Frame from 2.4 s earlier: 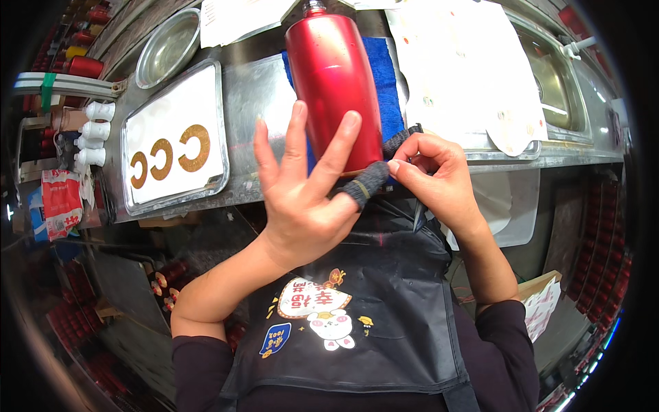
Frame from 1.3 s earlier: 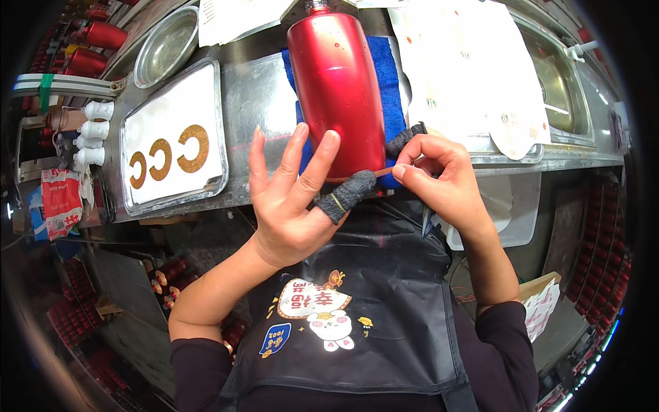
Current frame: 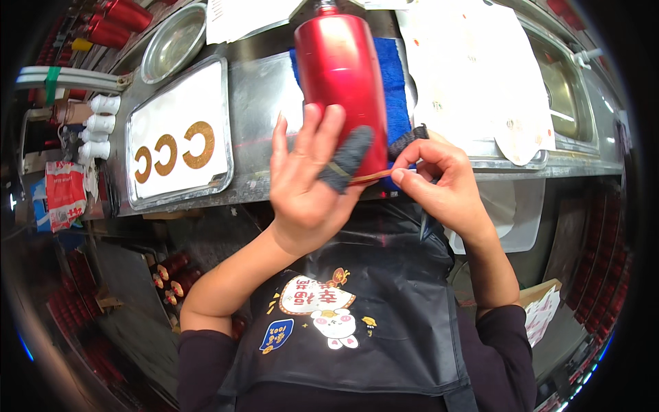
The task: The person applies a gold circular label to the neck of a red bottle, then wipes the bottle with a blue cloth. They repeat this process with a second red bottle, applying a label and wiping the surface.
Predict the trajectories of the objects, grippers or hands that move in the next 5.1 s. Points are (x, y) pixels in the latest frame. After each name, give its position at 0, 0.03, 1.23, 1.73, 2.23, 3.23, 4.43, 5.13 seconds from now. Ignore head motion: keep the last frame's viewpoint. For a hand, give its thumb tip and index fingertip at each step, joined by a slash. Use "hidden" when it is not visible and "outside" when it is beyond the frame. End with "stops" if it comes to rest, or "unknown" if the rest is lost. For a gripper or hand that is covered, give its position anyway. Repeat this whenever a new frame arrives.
thin gold decal strip: (368, 177) (363, 179) (359, 181) (370, 179) (356, 182) (356, 182) (351, 184) (361, 180)
left hand: (359, 180)/(362, 148) (357, 178)/(353, 137) (342, 194)/(327, 153) (340, 198)/(351, 182) (345, 188)/(325, 142) (346, 190)/(326, 146) (342, 195)/(317, 148) (326, 179)/(317, 138)
right hand: (396, 175)/(403, 176) (396, 175)/(403, 177) (399, 178)/(404, 179) (402, 176)/(406, 179) (392, 176)/(399, 177) (393, 177)/(398, 180) (390, 177)/(395, 173) (351, 179)/(395, 123)

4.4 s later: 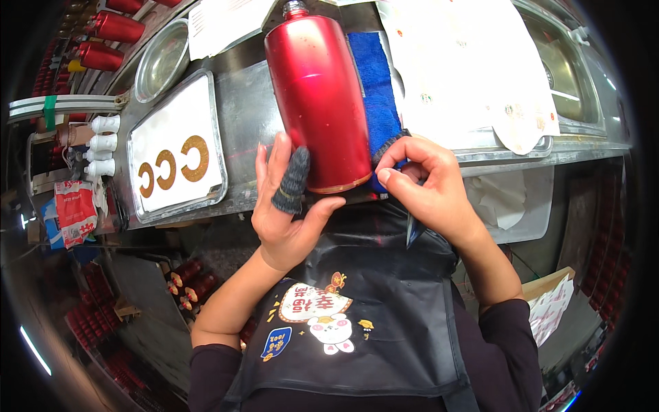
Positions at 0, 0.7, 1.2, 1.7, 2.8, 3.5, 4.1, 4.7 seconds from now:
red bottle: (319, 100) (322, 98) (321, 98) (313, 103) (304, 105) stops
thin gold decal strip: (341, 187) (349, 183) (350, 184) (325, 192) (325, 189) (320, 191) (310, 190) (328, 182)
dark blue scraper card: (414, 231) hidden hidden hidden (368, 245) (357, 250) (362, 246) hidden
left hand: (334, 199)/(303, 154) (316, 184)/(305, 144) (314, 185)/(301, 143) (306, 197)/(281, 154) (315, 220)/(303, 190) (312, 220)/(303, 195) (318, 212)/(307, 204) (320, 195)/(328, 160)
right hand: (380, 177)/(386, 172) (339, 184)/(379, 121) (327, 188)/(373, 121) (338, 189)/(372, 125) (341, 186)/(359, 126) (340, 181)/(354, 128) (352, 177)/(358, 128) (378, 210)/(358, 195)

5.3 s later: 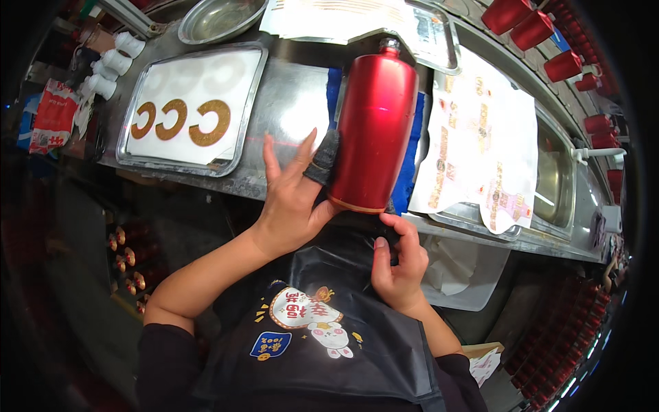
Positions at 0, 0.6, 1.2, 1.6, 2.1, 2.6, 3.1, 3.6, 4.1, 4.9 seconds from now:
red bottle: (375, 129) (380, 127) (364, 136) (353, 135) (353, 138) (369, 143) (385, 135) (390, 137) (398, 128) (390, 137)
thin gold decal strip: (356, 207) (369, 208) (349, 210) (339, 207) (339, 211) (356, 222) (370, 217) (375, 213) (374, 215) (372, 218)
clear label decal with gold characters: (468, 103) (468, 103) (468, 103) (474, 84) (466, 84) (471, 86) (500, 63) (559, 132) (478, 186) (405, 139)
dark blue scraper card: hidden hidden (467, 130) (466, 118) (464, 118) (481, 122) (511, 108) (578, 197) (539, 186) hidden
left hand: (344, 202)/(339, 155) (361, 200)/(376, 158) (350, 206)/(353, 145) (341, 200)/(328, 129) (339, 201)/(328, 133) (354, 216)/(359, 156) (375, 213)/(386, 159) (372, 220)/(374, 145) (391, 182)/(396, 137) (349, 168)/(344, 107)
right hand: (381, 238)/(384, 215) (358, 249)/(351, 223) (479, 99)/(477, 96) (474, 97)/(477, 90) (469, 97)/(474, 95) (479, 97)/(484, 101) (512, 68)/(513, 71) (561, 121)/(567, 123) (479, 119)/(488, 111) (389, 203)/(413, 130)

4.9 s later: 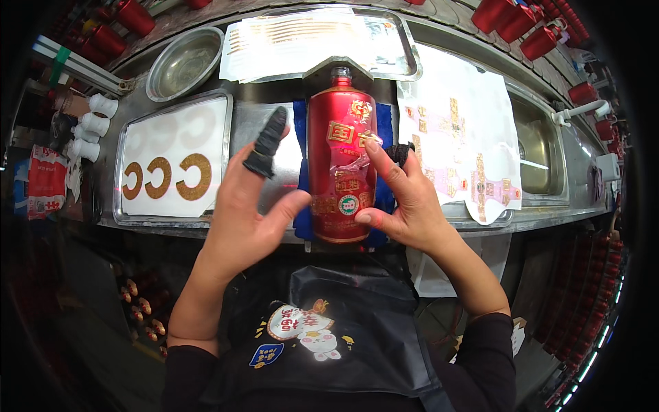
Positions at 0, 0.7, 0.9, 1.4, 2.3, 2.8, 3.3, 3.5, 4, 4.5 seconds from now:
left hand: (309, 201)/(293, 146) (341, 236)/(318, 145) (325, 227)/(306, 146) (329, 208)/(303, 140) (319, 197)/(303, 146) (335, 211)/(319, 134) (341, 221)/(332, 145) (340, 221)/(331, 142) (340, 219)/(330, 141) (334, 220)/(320, 136)
right hand: (357, 223)/(365, 149) (362, 188)/(368, 108) (368, 193)/(375, 119) (349, 202)/(350, 115) (345, 215)/(348, 130) (351, 213)/(356, 122) (355, 212)/(352, 130) (355, 212)/(356, 127) (357, 204)/(360, 122) (364, 219)/(366, 138)

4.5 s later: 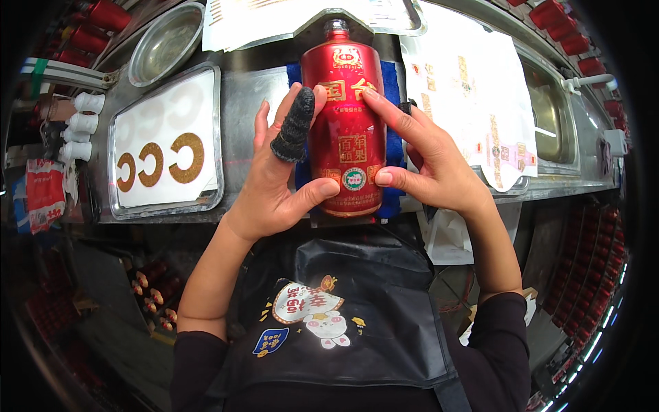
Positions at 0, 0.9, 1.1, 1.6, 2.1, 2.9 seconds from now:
left hand: (340, 190)/(318, 96) (342, 198)/(329, 106) (343, 200)/(333, 108) (343, 193)/(321, 98) (351, 193)/(328, 96) (352, 194)/(310, 89)
right hand: (374, 187)/(370, 96) (370, 196)/(365, 101) (369, 196)/(366, 101) (370, 189)/(360, 103) (370, 183)/(361, 91) (440, 99)/(426, 69)

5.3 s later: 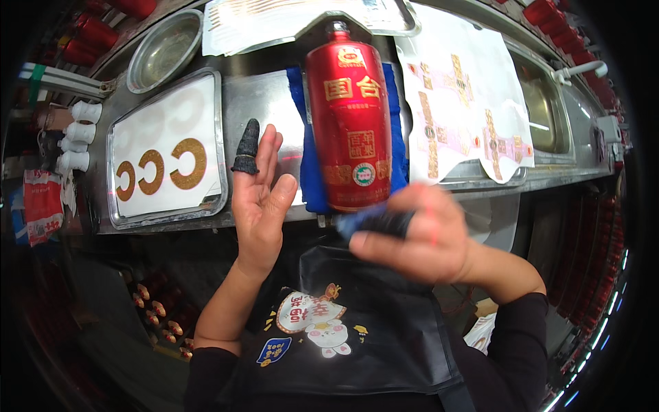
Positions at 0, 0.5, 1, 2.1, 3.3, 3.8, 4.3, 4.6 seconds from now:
clear label decal with gold characters: (357, 121) (357, 121) (349, 120) (372, 121) (371, 170) (375, 121) (376, 121) (358, 119)
dark blue scraper card: (369, 224) (384, 196) (373, 191) (420, 127) (396, 205) (385, 212) (370, 53) (373, 180)
left hand: (288, 177)/(261, 131) (325, 208)/(275, 128) (373, 207)/(326, 120) (362, 203)/(319, 123) (362, 191)/(320, 124) (352, 202)/(317, 133) (368, 203)/(325, 127) (358, 207)/(313, 129)
right hand: (377, 242)/(372, 236) (375, 187)/(370, 174) (372, 204)/(389, 185) (410, 123)/(419, 114) (389, 212)/(385, 188) (396, 217)/(389, 210) (364, 63)/(377, 56) (367, 179)/(363, 163)

